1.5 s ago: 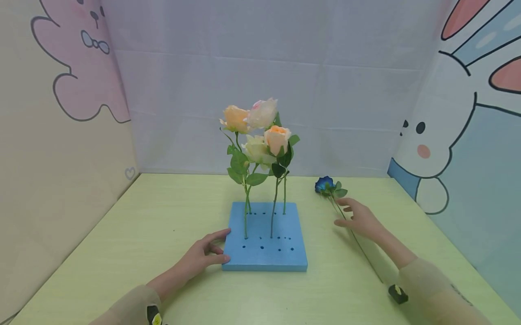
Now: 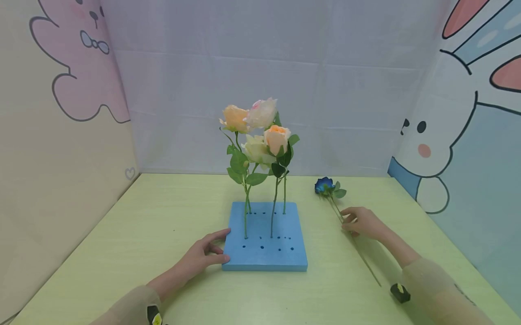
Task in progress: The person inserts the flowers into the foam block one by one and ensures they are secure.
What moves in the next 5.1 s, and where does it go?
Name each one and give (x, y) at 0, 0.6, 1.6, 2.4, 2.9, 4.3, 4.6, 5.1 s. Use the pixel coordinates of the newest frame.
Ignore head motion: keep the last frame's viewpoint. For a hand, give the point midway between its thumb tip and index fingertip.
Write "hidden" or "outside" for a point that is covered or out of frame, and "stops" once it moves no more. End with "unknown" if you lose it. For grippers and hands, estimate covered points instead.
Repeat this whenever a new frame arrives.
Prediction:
blue artificial rose: (333, 200) (331, 198) (324, 180) (318, 153) (316, 146) (297, 153) (295, 156) (295, 160)
right hand: (340, 222) (339, 219) (330, 208) (315, 191) (307, 183) (288, 187) (286, 189) (286, 192)

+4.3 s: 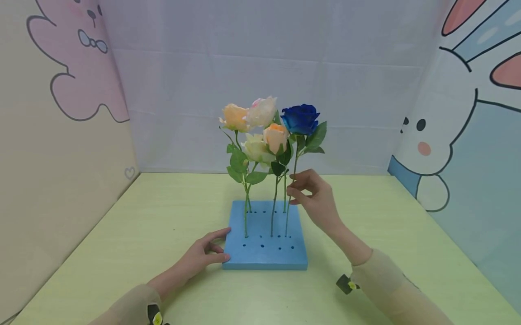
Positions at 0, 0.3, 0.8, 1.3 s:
blue artificial rose: (297, 152) (295, 154) (295, 159) (294, 162)

